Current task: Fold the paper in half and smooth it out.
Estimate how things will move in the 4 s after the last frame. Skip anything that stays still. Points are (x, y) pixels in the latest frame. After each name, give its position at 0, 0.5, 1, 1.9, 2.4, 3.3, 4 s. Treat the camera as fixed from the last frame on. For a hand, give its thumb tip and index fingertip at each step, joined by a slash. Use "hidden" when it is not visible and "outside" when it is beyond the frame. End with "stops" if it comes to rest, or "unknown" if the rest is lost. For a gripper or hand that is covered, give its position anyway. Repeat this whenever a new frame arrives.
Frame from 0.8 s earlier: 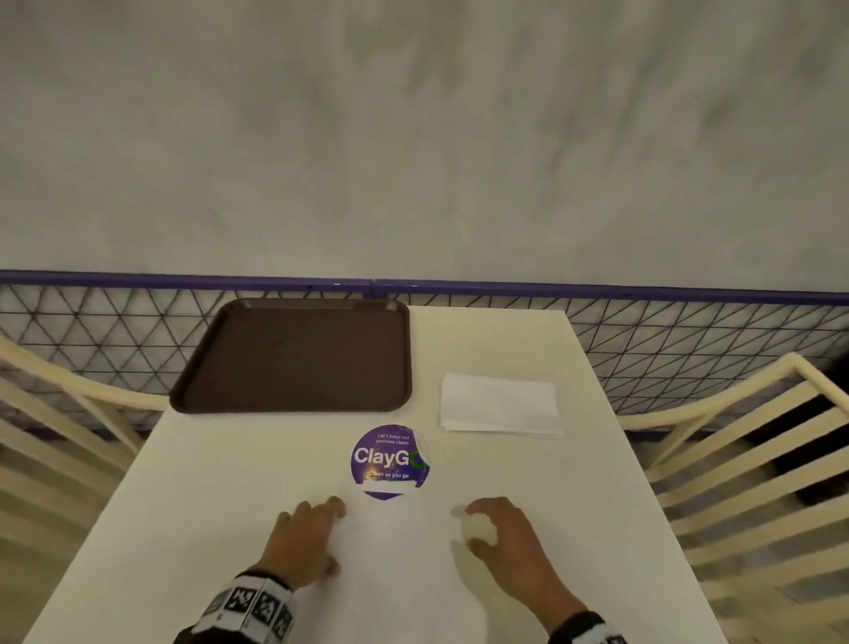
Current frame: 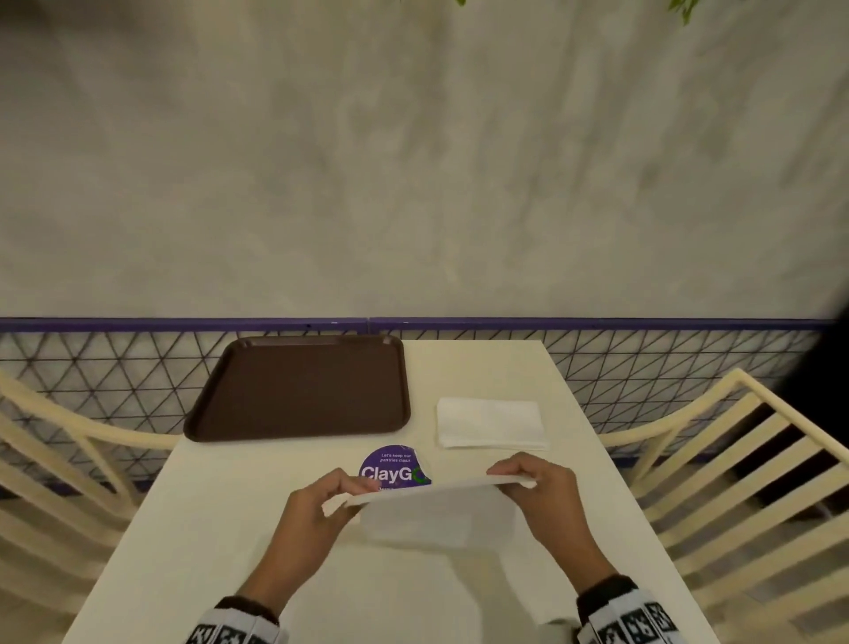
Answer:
white paper sheet: (435, 511) (431, 596) (428, 585) (430, 586) (438, 582) (490, 418) (501, 424)
left hand: (359, 506)/(367, 503) outside (362, 583)/(362, 563) (376, 626)/(386, 591) (397, 586)/(402, 538) (452, 414)/(442, 401) (492, 420)/(492, 390)
right hand: (502, 492)/(491, 484) outside/(480, 633) (478, 580)/(509, 589) (488, 641)/(488, 586) (472, 602)/(466, 530) (525, 423)/(546, 419) (549, 422)/(552, 409)

